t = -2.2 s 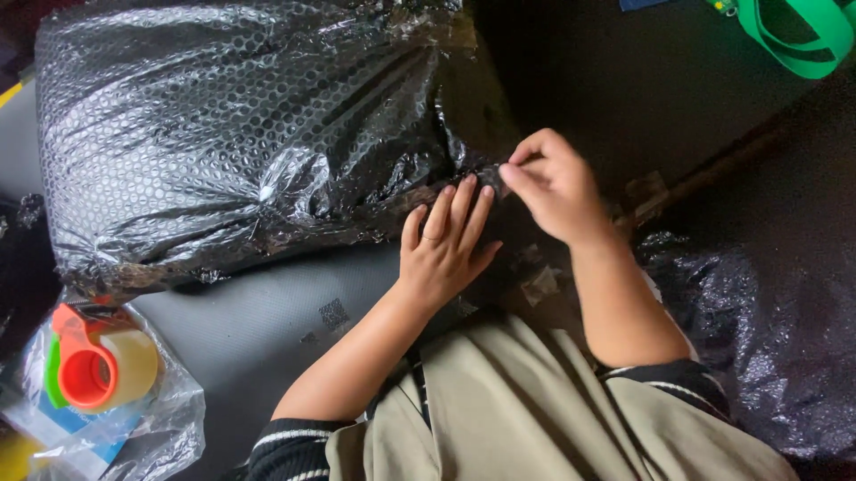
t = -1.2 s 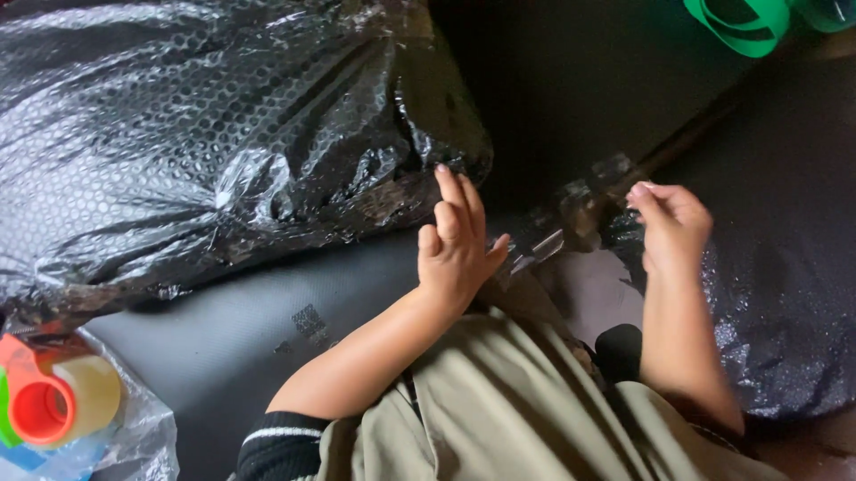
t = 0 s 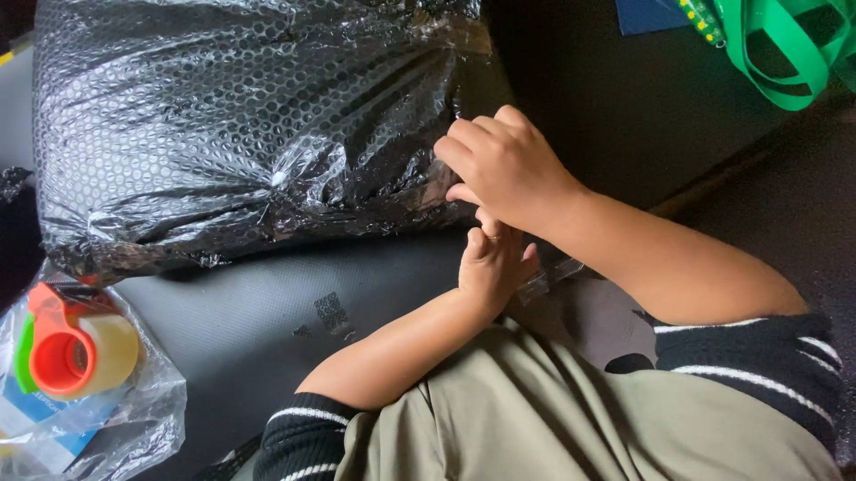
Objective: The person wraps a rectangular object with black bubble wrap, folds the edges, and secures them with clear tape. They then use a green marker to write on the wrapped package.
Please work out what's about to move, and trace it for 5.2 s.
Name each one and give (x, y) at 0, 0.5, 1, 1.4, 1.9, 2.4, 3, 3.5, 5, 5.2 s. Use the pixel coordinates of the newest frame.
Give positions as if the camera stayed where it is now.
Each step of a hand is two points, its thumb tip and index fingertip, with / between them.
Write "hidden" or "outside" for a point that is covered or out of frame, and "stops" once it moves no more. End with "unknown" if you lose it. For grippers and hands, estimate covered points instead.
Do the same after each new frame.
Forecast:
black bubble-wrapped package: (265, 127) (273, 126) (278, 124) (284, 123) (275, 126) (266, 173) (307, 117) (288, 146) (291, 168) (298, 164)
piece of clear tape: (496, 198) (446, 173) (431, 192) hidden hidden hidden hidden hidden hidden hidden
left hand: (530, 249)/(505, 223) (530, 252)/(512, 240) (524, 275)/(505, 219) (405, 304)/(394, 272) (382, 308)/(304, 269) (399, 361)/(313, 320) (252, 315)/(243, 284) (354, 289)/(303, 222) (359, 306)/(342, 284) (398, 306)/(379, 263)
right hand: (457, 195)/(451, 158) (444, 198)/(440, 179) (452, 211)/(444, 169) (512, 53)/(517, 20) (441, 194)/(462, 143) (446, 93)/(454, 59) (453, 172)/(491, 175) (381, 355)/(349, 319) (491, 217)/(484, 208) (391, 286)/(386, 262)

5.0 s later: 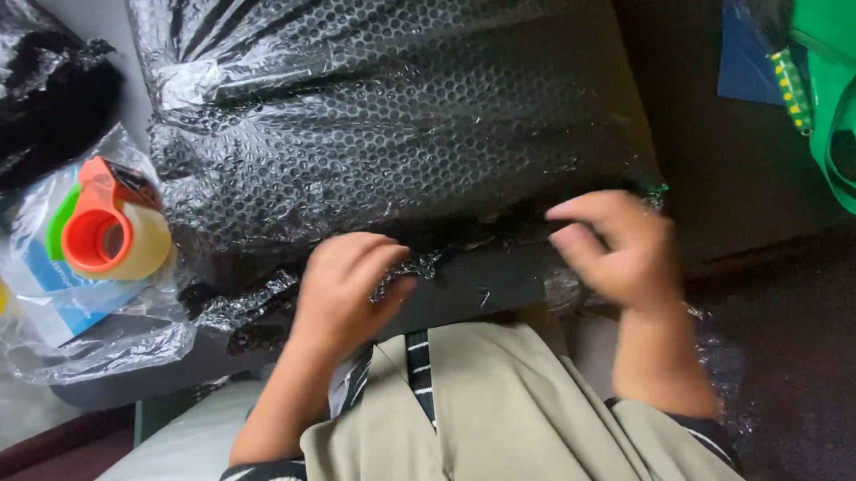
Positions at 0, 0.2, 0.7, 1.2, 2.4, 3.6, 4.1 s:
black bubble-wrapped package: (395, 120) (388, 121) (389, 123) (397, 115) (396, 122) (383, 144) (383, 147)
piece of clear tape: hidden hidden (647, 277) (647, 277) (647, 277) (421, 198) (422, 202)
left hand: (404, 273)/(396, 246) (427, 287)/(424, 240) (412, 256)/(420, 247) (410, 223)/(418, 221) (407, 206)/(404, 205) (409, 212)/(403, 200) (417, 226)/(407, 205)
right hand: (563, 225)/(559, 215) (441, 263)/(440, 239) (445, 250)/(442, 245) (423, 270)/(424, 270) (692, 305)/(659, 296) (434, 226)/(441, 228) (435, 203)/(426, 188)

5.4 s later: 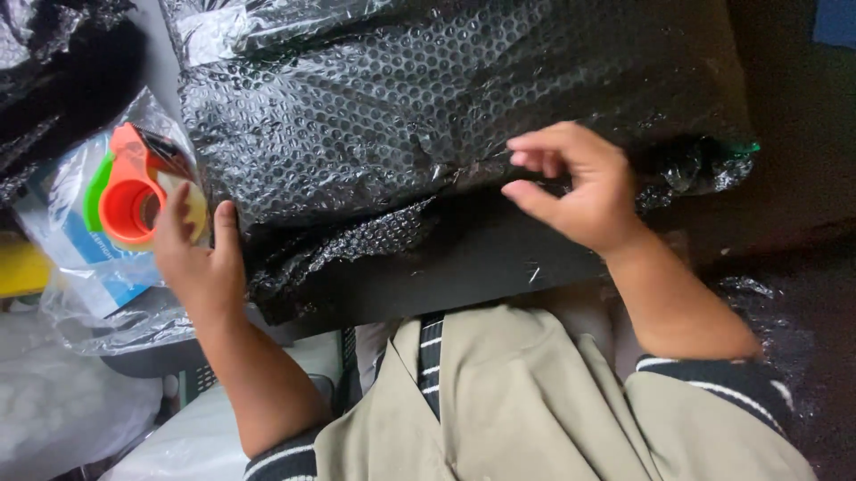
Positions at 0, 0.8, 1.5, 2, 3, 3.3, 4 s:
black bubble-wrapped package: (441, 100) (483, 91) (486, 95) (481, 91) (483, 87) stops
left hand: (223, 204)/(188, 185) (323, 264)/(320, 243) (393, 284)/(385, 274) (409, 258)/(421, 243) (410, 254)/(415, 246) (410, 258)/(412, 246) (413, 261)/(421, 247)
right hand: (500, 189)/(509, 148) (437, 265)/(410, 242) (437, 253)/(438, 259) (435, 275)/(453, 285) (498, 177)/(493, 182) (477, 213)/(475, 196) (461, 225)/(438, 238)

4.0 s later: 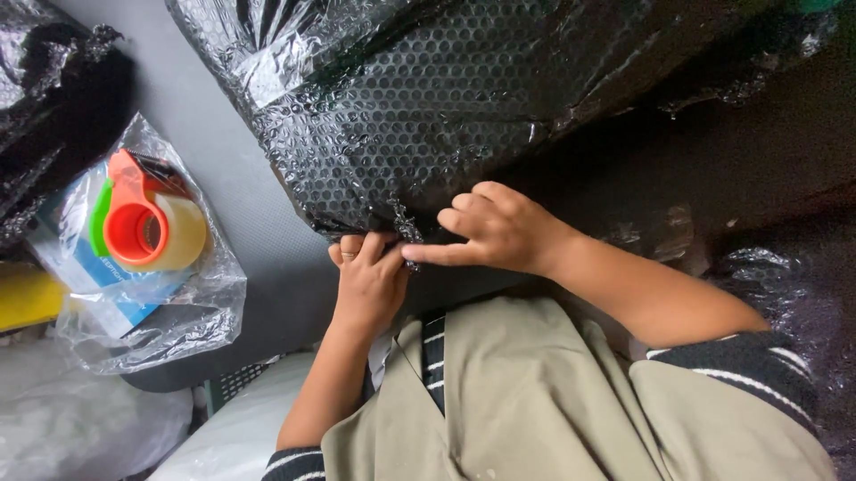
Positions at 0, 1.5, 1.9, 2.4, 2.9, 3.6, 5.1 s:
black bubble-wrapped package: (448, 80) (446, 70) (437, 82) (415, 68) (409, 74) (399, 81) (421, 82)
piece of clear tape: hidden hidden hidden (669, 235) (688, 227) hidden hidden
left hand: (404, 263)/(410, 249) (395, 235)/(379, 224) (379, 216)/(368, 220) (374, 223)/(358, 228) (377, 225)/(361, 228) (378, 222)/(368, 228) (411, 234)/(371, 219)
right hand: (439, 225)/(417, 240) (408, 196)/(422, 200) (540, 158)/(548, 151) (720, 261)/(680, 252) (694, 245)/(701, 253) (427, 260)/(445, 260) (398, 209)/(388, 195)

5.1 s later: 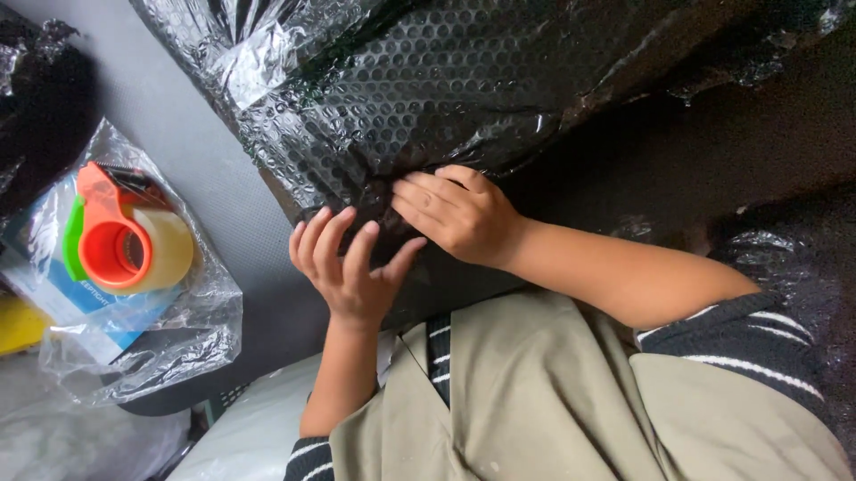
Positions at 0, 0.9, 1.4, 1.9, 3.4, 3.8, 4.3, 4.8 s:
black bubble-wrapped package: (421, 77) (403, 74) (392, 68) (412, 54) (432, 42) (426, 48) (454, 40) (455, 49)
piece of clear tape: hidden hidden hidden hidden hidden hidden (680, 243) (639, 256)
left hand: (416, 238)/(373, 226) (278, 195)/(235, 146) (570, 230)/(587, 224) (591, 214)/(605, 207) (597, 204)/(602, 207) (597, 171)/(599, 172) (601, 162)/(601, 162) (601, 159)/(604, 158)
right hand: (401, 214)/(390, 199) (818, 132)/(814, 128) (668, 217)/(675, 198) (600, 251)/(610, 190) (619, 158)/(641, 153) (621, 160)/(641, 150) (734, 215)/(763, 210) (628, 276)/(627, 268)

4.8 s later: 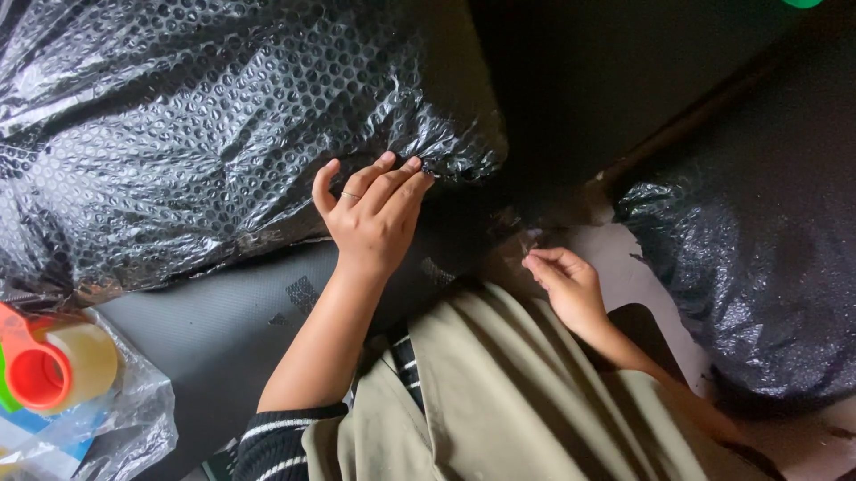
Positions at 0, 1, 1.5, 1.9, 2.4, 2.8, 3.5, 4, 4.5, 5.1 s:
black bubble-wrapped package: (234, 127) (218, 126) (209, 123) (205, 119) (211, 115) (203, 113) (223, 113) (226, 140) (219, 123) (219, 123)
piece of clear tape: (519, 243) hidden hidden (449, 170) (442, 162) (433, 162) hidden hidden hidden hidden
left hand: (420, 177)/(426, 174) (420, 181)/(426, 176) (419, 183)/(423, 178) (434, 188)/(423, 178) (434, 186)/(424, 174) (434, 186)/(424, 172) (6, 228)/outside (123, 308)/(56, 319) (139, 309)/(31, 309) (149, 274)/(26, 259)
right hand: (532, 260)/(531, 252) (472, 310)/(480, 319) (449, 158)/(471, 178) (450, 167)/(455, 134) (446, 192)/(453, 162) (444, 181)/(445, 147) (463, 175)/(469, 142) (493, 128)/(494, 88) outside outside

